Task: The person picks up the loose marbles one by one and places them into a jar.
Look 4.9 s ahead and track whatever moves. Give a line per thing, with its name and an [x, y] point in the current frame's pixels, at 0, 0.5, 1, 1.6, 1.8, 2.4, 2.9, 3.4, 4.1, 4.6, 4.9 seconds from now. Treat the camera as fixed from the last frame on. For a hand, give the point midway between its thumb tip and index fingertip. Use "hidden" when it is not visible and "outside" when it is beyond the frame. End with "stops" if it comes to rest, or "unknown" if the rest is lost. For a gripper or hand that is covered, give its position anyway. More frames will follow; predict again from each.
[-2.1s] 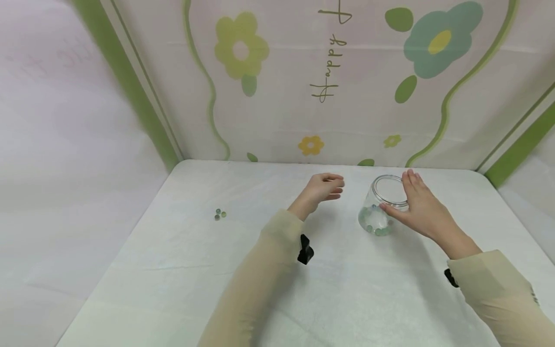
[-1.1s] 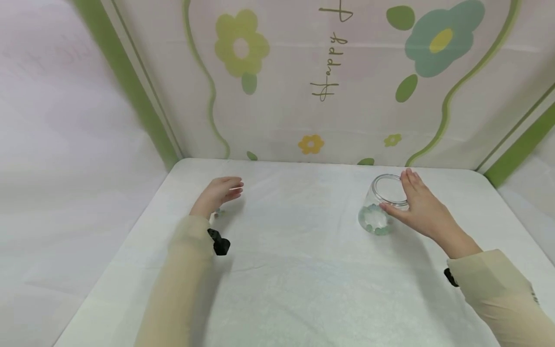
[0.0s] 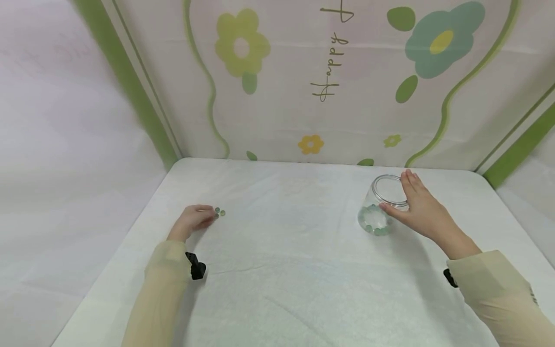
green glass marble: [216, 216] [216, 216] [216, 215] [228, 190] [242, 181] [288, 166] [333, 168] [373, 181] hidden hidden hidden
left hand: [211, 213] [213, 215] [211, 213] [223, 189] [236, 180] [285, 162] [332, 165] [376, 179] [381, 183] [347, 180] [319, 177]

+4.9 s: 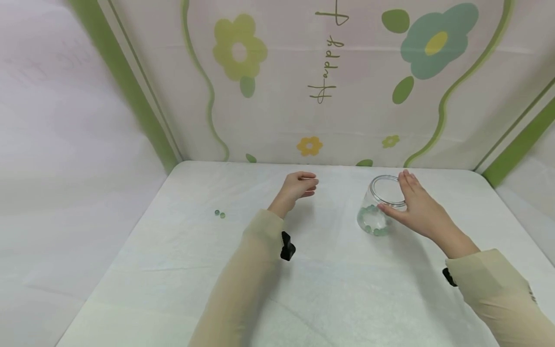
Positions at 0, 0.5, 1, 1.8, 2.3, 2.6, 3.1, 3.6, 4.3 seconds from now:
blue-green glass marble: [217, 212] [217, 212] [217, 212] [217, 212] [216, 213] [216, 213] [215, 208] [235, 189] [287, 167]
left hand: [317, 179] [271, 175] [233, 183] [209, 208] [213, 211] [214, 211] [212, 206] [231, 189] [285, 165]

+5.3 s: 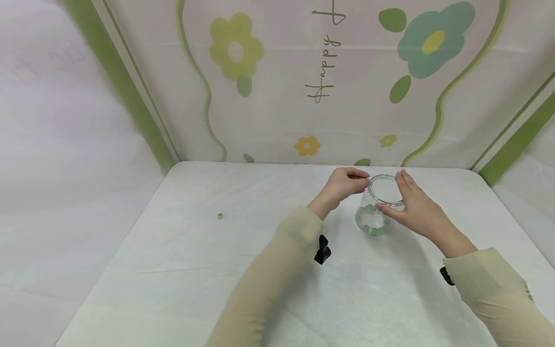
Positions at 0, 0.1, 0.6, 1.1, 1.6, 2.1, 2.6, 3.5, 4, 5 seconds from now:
blue-green glass marble: [369, 181] [372, 183] [377, 194] hidden hidden hidden hidden hidden hidden hidden
yellow-green glass marble: [220, 216] [220, 216] [220, 216] [220, 216] [220, 216] [220, 216] [220, 216] [220, 215] [221, 215] [228, 204]
left hand: [372, 180] [375, 181] [374, 184] [336, 181] [285, 179] [242, 185] [213, 201] [217, 211] [219, 214] [225, 202]

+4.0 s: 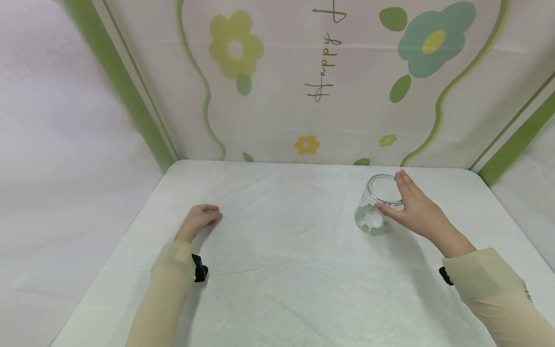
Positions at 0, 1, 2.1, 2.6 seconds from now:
yellow-green glass marble: [219, 215] [227, 203] [281, 175] [324, 170]
left hand: [218, 213] [224, 201] [279, 171] [321, 167]

